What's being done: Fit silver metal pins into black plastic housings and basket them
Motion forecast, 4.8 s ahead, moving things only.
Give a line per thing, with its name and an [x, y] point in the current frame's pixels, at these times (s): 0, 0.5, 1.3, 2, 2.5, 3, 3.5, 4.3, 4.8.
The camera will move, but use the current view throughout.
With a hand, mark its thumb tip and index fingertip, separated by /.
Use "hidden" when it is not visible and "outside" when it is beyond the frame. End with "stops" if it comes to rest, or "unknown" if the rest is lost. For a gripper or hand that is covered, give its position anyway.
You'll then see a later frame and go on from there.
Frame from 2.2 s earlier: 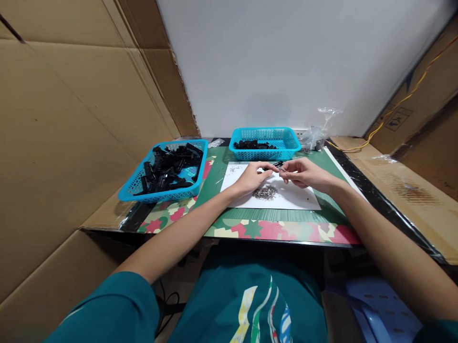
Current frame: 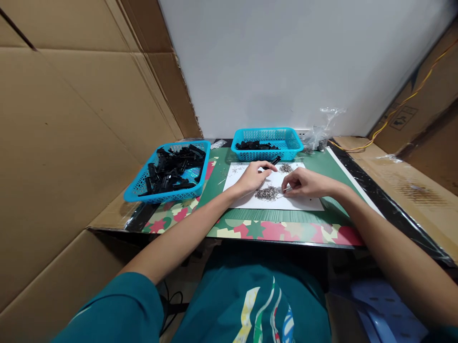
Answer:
left hand: [273, 170]/[277, 172] [282, 174]/[281, 178] [288, 171]/[282, 176] [282, 166]/[276, 171] [280, 169]/[279, 171] [281, 169]/[267, 154] [281, 172]/[274, 161] [279, 177]/[272, 167] [278, 178]/[273, 167]
right hand: [286, 195]/[285, 194] [280, 180]/[285, 182] [279, 172]/[283, 173] [281, 167]/[276, 167] [279, 170]/[282, 173] [285, 169]/[284, 172] [281, 173]/[279, 178] [278, 173]/[275, 178] [277, 172]/[272, 177]

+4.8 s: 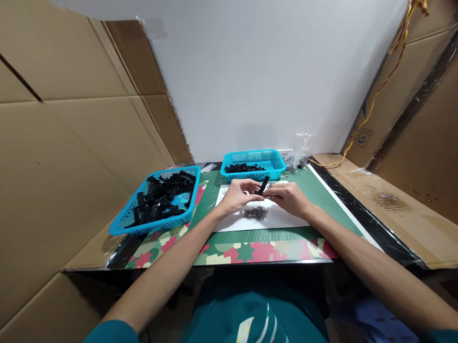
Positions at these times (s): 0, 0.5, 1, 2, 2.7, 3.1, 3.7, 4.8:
black plastic housing: [263, 186] [263, 184] [263, 183] [261, 190] [267, 194] [271, 198] [267, 198] [269, 190]
left hand: [266, 199]/[262, 188] [267, 196]/[262, 187] [266, 196]/[261, 187] [262, 184]/[264, 192] [263, 196]/[264, 193] [267, 201]/[267, 198] [269, 202]/[268, 202] [265, 193]/[263, 191]
right hand: [265, 193]/[262, 198] [267, 193]/[264, 197] [266, 193]/[263, 196] [267, 188]/[264, 190] [266, 189]/[265, 193] [267, 183]/[269, 187] [261, 189]/[268, 194] [273, 175]/[276, 180]

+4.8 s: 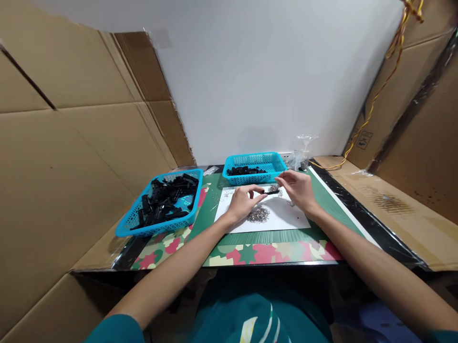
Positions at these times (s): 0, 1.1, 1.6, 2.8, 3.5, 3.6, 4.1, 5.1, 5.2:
black plastic housing: [270, 191] [255, 169] hidden hidden hidden hidden hidden hidden hidden
black plastic housing: hidden hidden hidden hidden [202, 165] [220, 162] [264, 182] [270, 187] [271, 188]
left hand: [267, 195]/[265, 193] [253, 165]/[252, 168] [232, 162]/[234, 163] [189, 208]/[175, 207] [207, 168]/[198, 165] [222, 167]/[215, 163] [273, 183]/[268, 182] [278, 187]/[275, 191] [278, 186]/[275, 191]
right hand: [274, 177]/[277, 182] [288, 184]/[283, 189] [282, 199]/[282, 200] [281, 195]/[286, 200] [282, 194]/[288, 196] [282, 188]/[287, 191] [282, 182]/[281, 182] [275, 189]/[274, 189] [275, 189]/[273, 191]

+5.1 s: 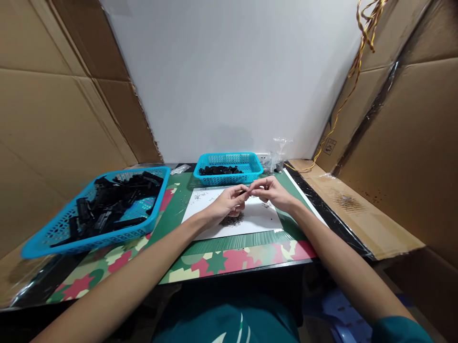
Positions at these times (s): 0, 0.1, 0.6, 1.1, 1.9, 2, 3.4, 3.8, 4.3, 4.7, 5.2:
black plastic housing: [245, 191] [246, 192] [244, 194] [243, 189] [241, 192] [244, 193] [252, 203] [253, 205] stops
left hand: [253, 192]/[250, 196] [252, 191]/[250, 196] [253, 195]/[249, 197] [248, 188]/[244, 191] [248, 190]/[248, 190] [250, 196]/[251, 191] [255, 205]/[252, 205] [255, 206]/[253, 207] [253, 211]/[254, 211] stops
right hand: [250, 194]/[249, 194] [250, 194]/[248, 195] [249, 196]/[249, 198] [244, 192]/[248, 189] [249, 187]/[253, 189] [255, 186]/[259, 189] [260, 200]/[260, 202] [260, 201]/[261, 204] [261, 204]/[263, 206] stops

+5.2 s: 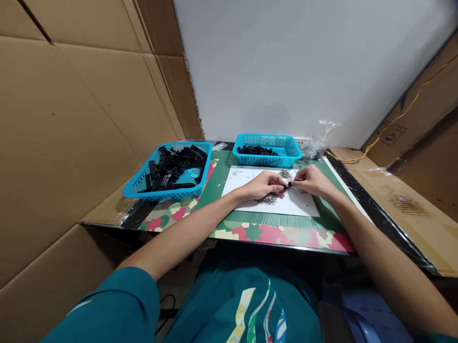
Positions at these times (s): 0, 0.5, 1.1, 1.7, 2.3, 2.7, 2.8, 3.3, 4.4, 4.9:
black plastic housing: [287, 185] [285, 182] [284, 178] [283, 176] stops
left hand: [288, 189]/[288, 188] [289, 187]/[286, 186] [289, 182]/[287, 182] [287, 180]/[286, 181] [286, 178]/[283, 179] [286, 181]/[285, 180] [286, 182]/[287, 182] [285, 180]/[280, 184] [285, 178]/[280, 182] [285, 175]/[280, 180]
right hand: [293, 184]/[299, 187] [293, 183]/[297, 188] [291, 187]/[292, 188] [293, 187]/[293, 189] [292, 187]/[291, 189] [290, 186]/[293, 189] [288, 182]/[291, 186] [282, 179]/[283, 181] [282, 177]/[284, 179] [282, 175]/[284, 179]

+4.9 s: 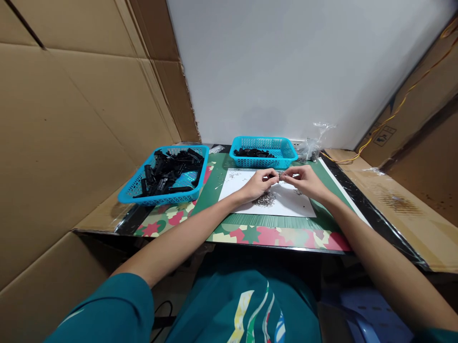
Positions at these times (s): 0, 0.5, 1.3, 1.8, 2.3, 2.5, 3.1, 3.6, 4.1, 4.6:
left hand: [282, 178]/[277, 182] [283, 178]/[284, 187] [281, 179]/[284, 186] [280, 178]/[283, 187] [281, 176]/[280, 188] [279, 176]/[282, 185] [280, 179]/[284, 186] [279, 178]/[283, 185] [277, 167]/[283, 173] [240, 166]/[243, 169]
right hand: [279, 177]/[281, 181] [288, 182]/[299, 187] [287, 184]/[291, 188] [287, 183]/[293, 187] [285, 182]/[295, 188] [287, 179]/[295, 187] [283, 169]/[291, 176] [281, 172]/[290, 178] [288, 165]/[286, 172] [290, 164]/[296, 171]

